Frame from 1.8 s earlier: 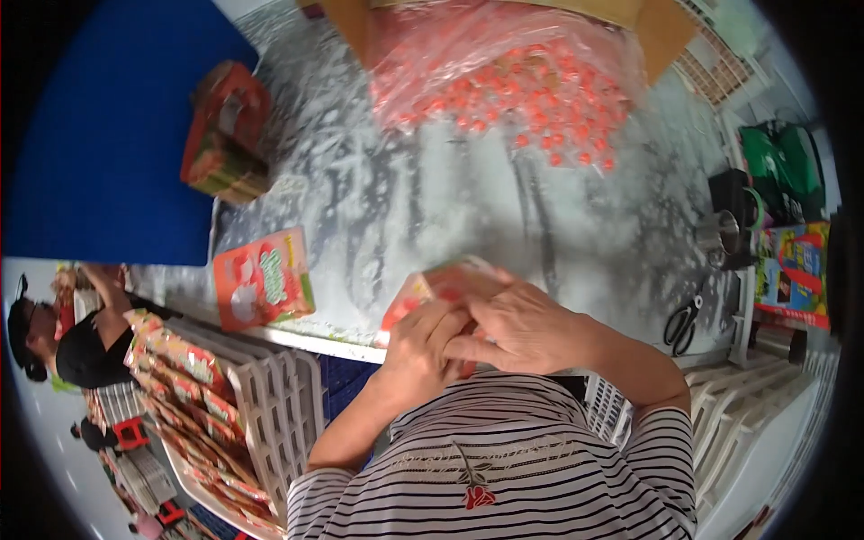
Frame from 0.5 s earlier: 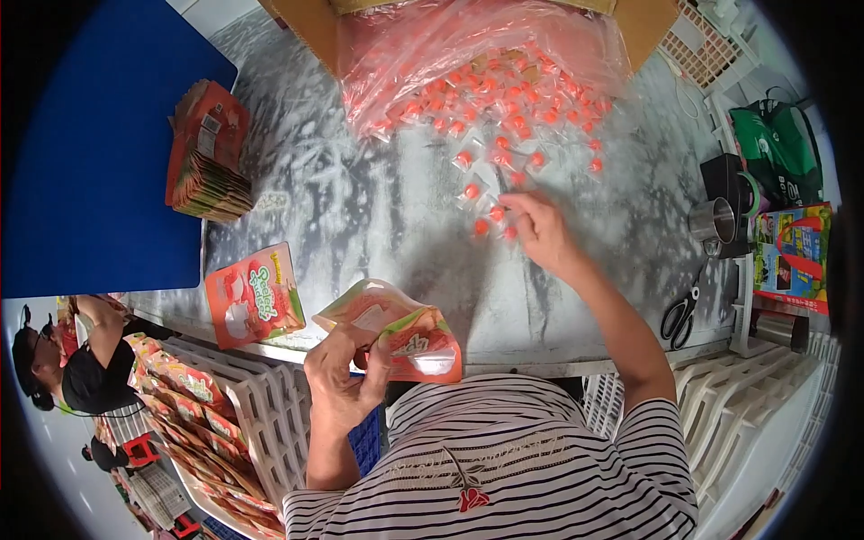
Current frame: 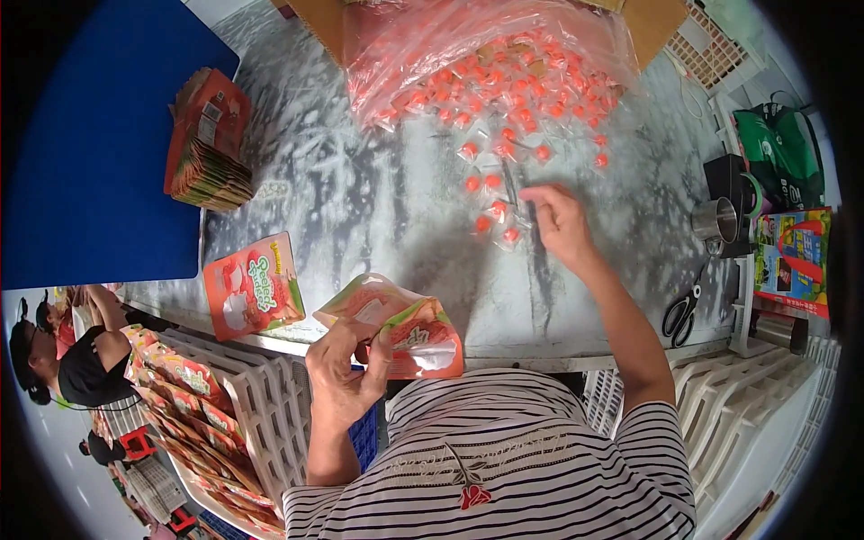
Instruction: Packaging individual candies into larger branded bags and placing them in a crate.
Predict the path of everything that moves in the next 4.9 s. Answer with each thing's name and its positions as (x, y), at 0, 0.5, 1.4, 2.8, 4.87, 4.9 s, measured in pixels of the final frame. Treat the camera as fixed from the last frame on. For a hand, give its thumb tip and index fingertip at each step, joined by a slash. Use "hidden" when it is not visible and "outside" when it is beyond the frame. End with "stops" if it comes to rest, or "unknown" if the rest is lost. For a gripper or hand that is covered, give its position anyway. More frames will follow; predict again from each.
red Peeled Fudge pouch: (396, 328) (398, 328) (420, 316) (427, 309) (425, 372) (426, 374)
handful of wrapped red candies: (497, 209) (501, 213) (513, 241) (452, 287) hidden hidden
left hand: (383, 330)/(376, 337) (387, 331)/(380, 335) (421, 333)/(414, 330) (440, 328)/(433, 320) (422, 357)/(424, 317) (422, 357)/(422, 317)
right hand: (541, 203)/(524, 192) (551, 200)/(546, 183) (502, 232)/(501, 220) (477, 248)/(456, 239) (429, 399)/(448, 366) (427, 400)/(445, 368)

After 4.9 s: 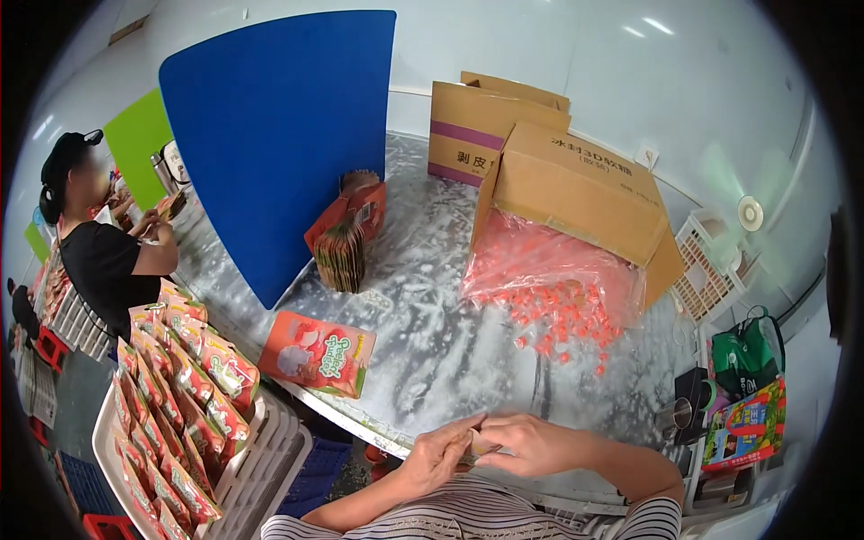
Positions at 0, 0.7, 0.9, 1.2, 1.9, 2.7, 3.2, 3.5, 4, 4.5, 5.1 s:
red Peeled Fudge pouch: (473, 447) (478, 434) (477, 429) (480, 408) (484, 423) (489, 420) (476, 365) (404, 387) (88, 419) (123, 408) hidden
left hand: (470, 438)/(479, 415) (467, 418)/(480, 405) (470, 414)/(481, 408) (455, 384)/(472, 389) (459, 387)/(467, 397) (468, 384)/(472, 400) (484, 425)/(452, 373) (410, 427)/(372, 379) (109, 450)/(77, 416) (132, 410)/(128, 411) (247, 368)/(235, 340)
right hand: (478, 456)/(490, 443) (489, 450)/(499, 440) (493, 444)/(506, 435) (499, 397)/(512, 369) (518, 393)/(510, 393) (512, 399)/(499, 395) (495, 388)/(483, 381) (449, 416)/(431, 408) (433, 410)/(425, 399) (446, 417)/(437, 404) (427, 423)/(416, 411)

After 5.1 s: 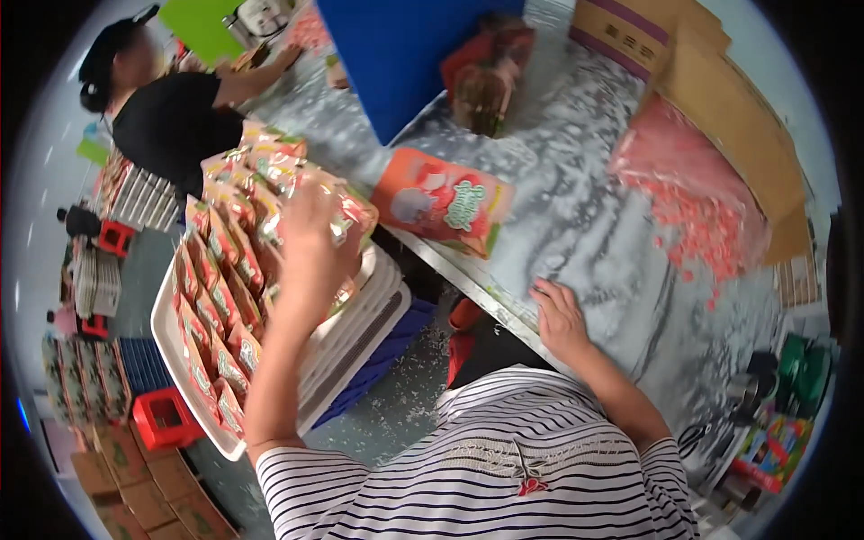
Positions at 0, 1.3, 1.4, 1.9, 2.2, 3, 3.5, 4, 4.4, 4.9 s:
red Peeled Fudge pouch: (443, 201) (526, 292) (529, 300) (529, 322) (531, 321) (560, 343) (552, 346) stops
handful of wrapped red candies: hidden hidden hidden (670, 256) (670, 256) (669, 254) (632, 259) (632, 274) stops
left hand: (350, 224)/(338, 188) (575, 324)/(569, 325) (583, 329)/(577, 336) (560, 367)/(583, 348) (562, 366)/(570, 354) (584, 372)/(585, 358) (575, 371)/(583, 357) (577, 367)/(580, 359) (578, 371)/(579, 363) (577, 371)/(575, 364)
right hand: (543, 309)/(535, 293) (580, 314)/(573, 308) (583, 321)/(574, 319) (575, 352)/(573, 341) (573, 344)/(575, 341) (652, 264)/(663, 248) (630, 223)/(645, 208) (667, 275)/(668, 265) (663, 293)/(668, 283) (626, 297)/(641, 278)

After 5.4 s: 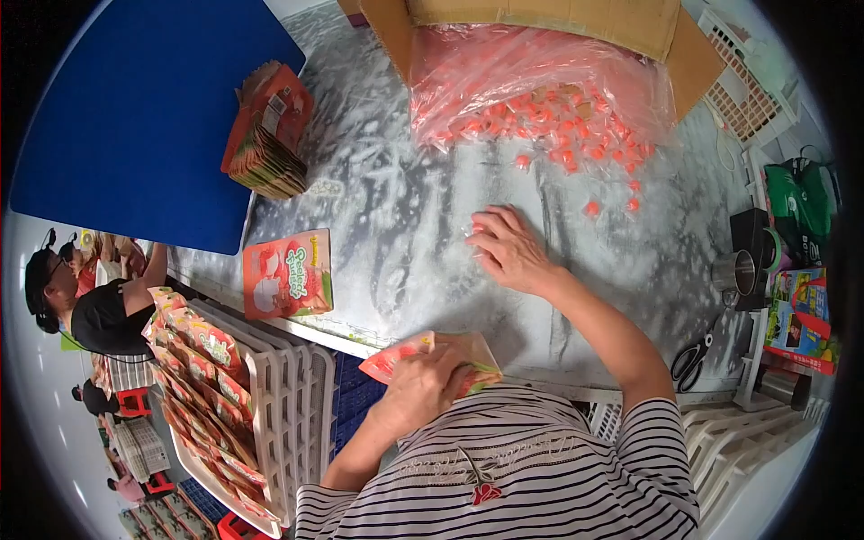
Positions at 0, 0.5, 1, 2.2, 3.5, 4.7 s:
red Peeled Fudge pouch: (432, 360) (423, 348) (443, 335) (441, 321) (440, 338) (431, 348)
handful of wrapped red candies: (486, 240) (498, 285) (515, 274) hidden hidden hidden
handful of wrapped red candies: hidden hidden hidden hidden (535, 251) (483, 268)
left hand: (464, 372)/(460, 362) (437, 354)/(432, 338) (472, 341)/(465, 328) (472, 364)/(481, 339) (449, 348)/(442, 339) (441, 360)/(435, 349)
right hand: (476, 268)/(469, 237) (489, 301)/(485, 282) (503, 224)/(494, 242) (474, 374)/(472, 345) (582, 217)/(580, 210) (453, 284)/(486, 226)

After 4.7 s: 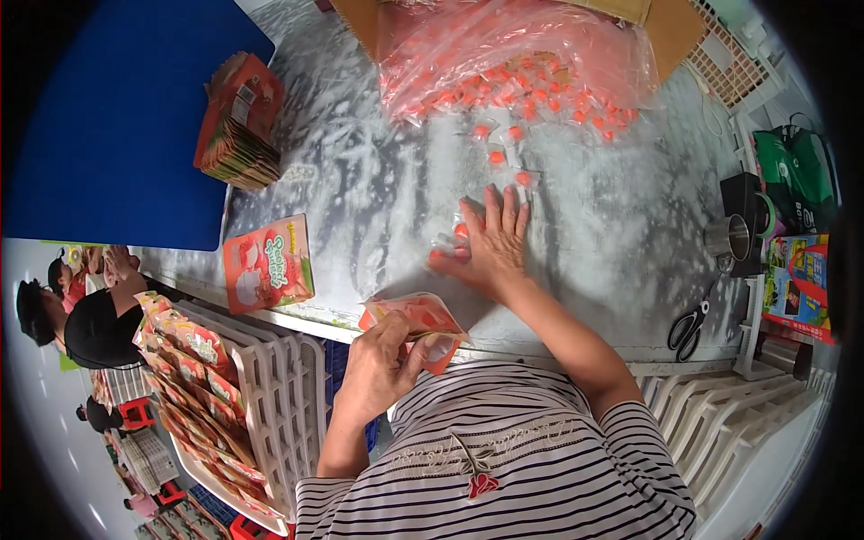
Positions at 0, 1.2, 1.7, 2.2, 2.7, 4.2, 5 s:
red Peeled Fudge pouch: (416, 328) (408, 335) (411, 334) (413, 328) (413, 326) (407, 305) (413, 305)
handful of wrapped red candies: (467, 243) (459, 233) (461, 243) (508, 252) (499, 253) (470, 270) (466, 283)
left hand: (428, 340)/(420, 329) (425, 346)/(415, 332) (429, 344)/(418, 332) (429, 340)/(421, 327) (432, 335)/(424, 324) (457, 325)/(455, 310) (469, 334)/(468, 319)
right hand: (436, 261)/(467, 199) (440, 254)/(426, 233) (435, 278)/(427, 219) (469, 278)/(472, 224) (487, 269)/(484, 236) (445, 284)/(446, 255) (444, 310)/(449, 232)

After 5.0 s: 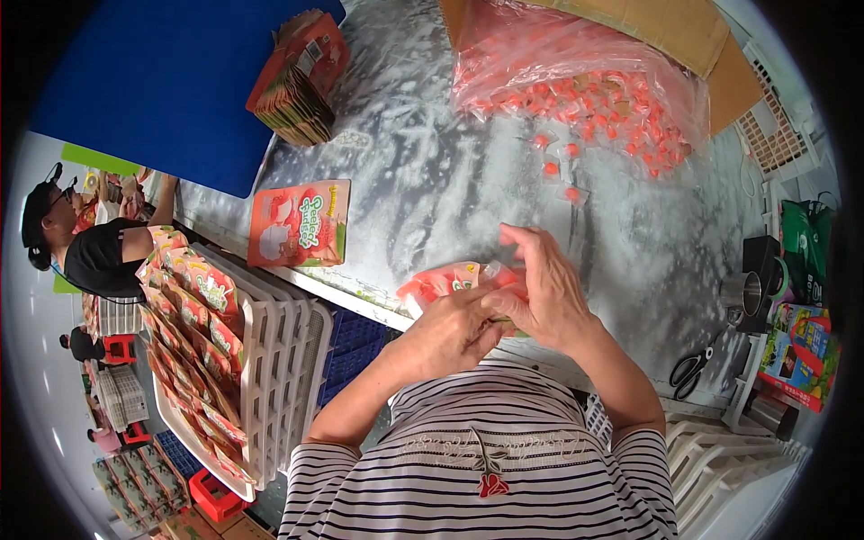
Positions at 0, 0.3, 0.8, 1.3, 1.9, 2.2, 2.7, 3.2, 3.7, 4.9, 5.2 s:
red Peeled Fudge pouch: (452, 290) (458, 284) (465, 288) (465, 297) (458, 292) (448, 297) (451, 299) (454, 298) (460, 299) (471, 290) (449, 290)
handful of wrapped red candies: hidden hidden hidden hidden (557, 169) (556, 169) (563, 192) (584, 269) (576, 270) (554, 268) (504, 261)
pair of wrapped red candies: (562, 181) (562, 181) (562, 181) (556, 167) (507, 205) stops
left hand: (501, 329)/(503, 315) (493, 316)/(500, 299) (496, 332)/(499, 320) (464, 316)/(467, 306) (460, 306)/(453, 301) (452, 307)/(445, 305) (455, 311)/(447, 308) (458, 312)/(444, 313) (464, 313)/(450, 313) (497, 319)/(495, 310) (506, 321)/(505, 309)
right hand: (484, 301)/(505, 226) (515, 278)/(512, 247) (499, 368)/(501, 306) (562, 171)/(556, 163) (592, 162)/(578, 151) (581, 156)/(569, 143) (550, 198)/(546, 175) (615, 252)/(620, 222) (556, 313)/(569, 241) (528, 265)/(531, 266) (492, 253)/(495, 235)

